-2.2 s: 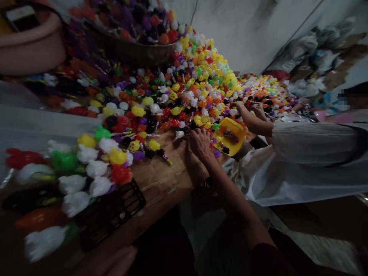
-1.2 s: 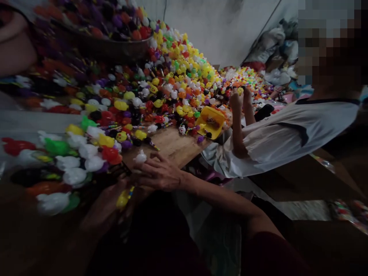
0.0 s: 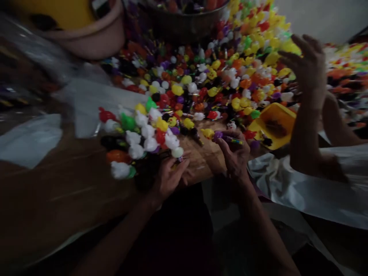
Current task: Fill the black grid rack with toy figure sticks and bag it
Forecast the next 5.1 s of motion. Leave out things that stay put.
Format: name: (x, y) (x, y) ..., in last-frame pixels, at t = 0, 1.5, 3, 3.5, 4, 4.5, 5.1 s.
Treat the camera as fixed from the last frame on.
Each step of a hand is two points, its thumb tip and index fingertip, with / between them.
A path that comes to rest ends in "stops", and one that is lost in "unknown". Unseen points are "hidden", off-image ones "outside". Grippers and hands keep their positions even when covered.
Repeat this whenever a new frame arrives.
white rabbit stick with pale green ball: (174, 144) (180, 141) (200, 158) (171, 182) (143, 206) (139, 202) (139, 201)
yellow figure stick with purple ball: (209, 134) (190, 152) (196, 145) (174, 153) (142, 158) (132, 162) (126, 160)
left hand: (191, 160)/(190, 153) (194, 154)/(188, 146) (184, 164)/(189, 148) unknown
right hand: (216, 136)/(220, 133) (251, 141)/(263, 138) (197, 159)/(196, 157) (162, 164)/(163, 165) (142, 166)/(142, 169) (142, 168)/(145, 174) (136, 168)/(138, 166)

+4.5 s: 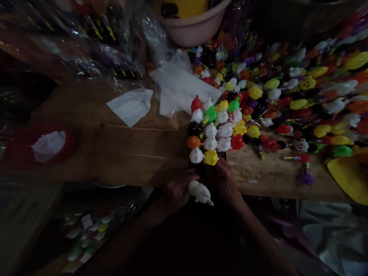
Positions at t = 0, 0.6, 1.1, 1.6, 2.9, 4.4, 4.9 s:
white rabbit stick with pale green ball: (201, 192) (200, 191) (216, 191) (232, 191) (255, 194) (203, 177) (198, 174)
red figure stick with orange ball: (270, 145) (270, 145) (270, 145) (270, 145) (294, 177) (244, 152) (253, 154)
right hand: (206, 163)/(205, 169) (202, 162)/(201, 159) (197, 164)/(197, 161) (290, 171)/(284, 166) (286, 180)/(289, 158) (222, 165)/(218, 162) (224, 167)/(220, 163)

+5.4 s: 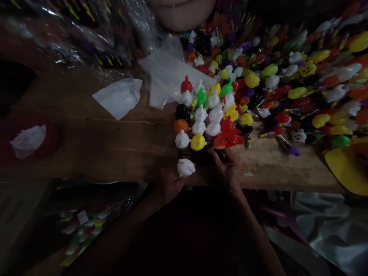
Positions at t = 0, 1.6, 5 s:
white rabbit stick with pale green ball: (186, 167) (191, 165) (231, 171)
left hand: (188, 170)/(191, 168) (190, 170)/(193, 167) (210, 160)/(225, 149)
right hand: (209, 149)/(208, 150) (212, 151)/(210, 148) (214, 113)/(211, 120)

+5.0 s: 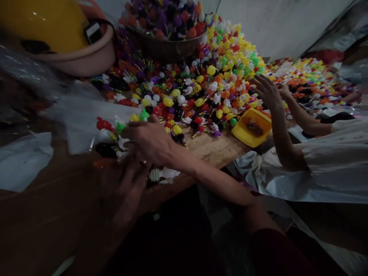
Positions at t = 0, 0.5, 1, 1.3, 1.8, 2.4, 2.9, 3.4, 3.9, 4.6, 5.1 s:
white rabbit stick with pale green ball: (165, 174) (197, 176) (171, 168) (175, 166) (165, 192) (164, 189) (164, 186) (168, 183) (172, 184) (170, 201) (170, 199)
white ghost figure stick: hidden hidden hidden (212, 115) (186, 142) (162, 159) (152, 162) (138, 162) stops
yellow figure stick with black ball: (177, 130) (177, 130) (177, 130) (177, 130) (177, 130) (177, 130) (177, 130) (177, 130) (178, 129) (167, 154) (163, 156)
left hand: (144, 174)/(153, 160) (189, 179)/(189, 175) (171, 170)/(170, 167) (173, 171)/(174, 168) (160, 190)/(160, 181) (157, 188)/(157, 180) (154, 185)/(156, 180) (156, 184)/(158, 180) (162, 179)/(165, 175) (153, 196)/(159, 189) (151, 196)/(159, 188)
right hand: (127, 138)/(132, 143) (216, 115)/(214, 115) unknown

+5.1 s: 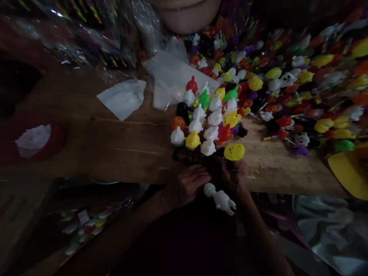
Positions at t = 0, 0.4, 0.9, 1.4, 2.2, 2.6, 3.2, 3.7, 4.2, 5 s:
white rabbit stick with pale green ball: (221, 199) (223, 198) (237, 187) (310, 142) (241, 117) (237, 115) hidden hidden hidden hidden
yellow figure stick with black ball: (234, 152) (223, 153) (229, 156) stops
black grid rack: (195, 156) (195, 156) (195, 156) (195, 156) (195, 156) (195, 156) (195, 156) (195, 156) (195, 156) (210, 148)
left hand: (202, 183)/(212, 180) (204, 184)/(213, 181) (227, 191)/(226, 188) (235, 183)/(246, 176) (223, 165)/(230, 141) (225, 160)/(227, 133) (217, 169)/(233, 148) (214, 165)/(231, 147) (170, 167)/(173, 154) (192, 144)/(187, 150)
right hand: (218, 158)/(218, 164) (214, 158)/(211, 163) (238, 187)/(233, 176) (283, 165)/(275, 180) (260, 112)/(259, 119) (247, 112)/(249, 113) unknown

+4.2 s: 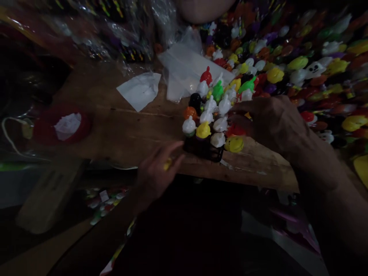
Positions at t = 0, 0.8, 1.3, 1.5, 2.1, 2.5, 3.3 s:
yellow pumpkin figure stick: hidden hidden hidden hidden (248, 157) (233, 145) (213, 146)
black grid rack: (204, 148) (223, 141) (220, 152) (220, 149) (221, 146) (220, 146) (227, 148)
left hand: (182, 155)/(185, 143) (203, 136)/(197, 143) (199, 148)/(201, 147) (203, 144)/(203, 143) (200, 147)/(204, 141) (202, 154)/(205, 143) (210, 156)/(210, 151)
right hand: (235, 111)/(235, 113) (239, 141)/(233, 137) (294, 92)/(285, 93) (296, 95)/(289, 93) (231, 168)/(229, 165) (211, 154)/(212, 159) (260, 155)/(255, 148)

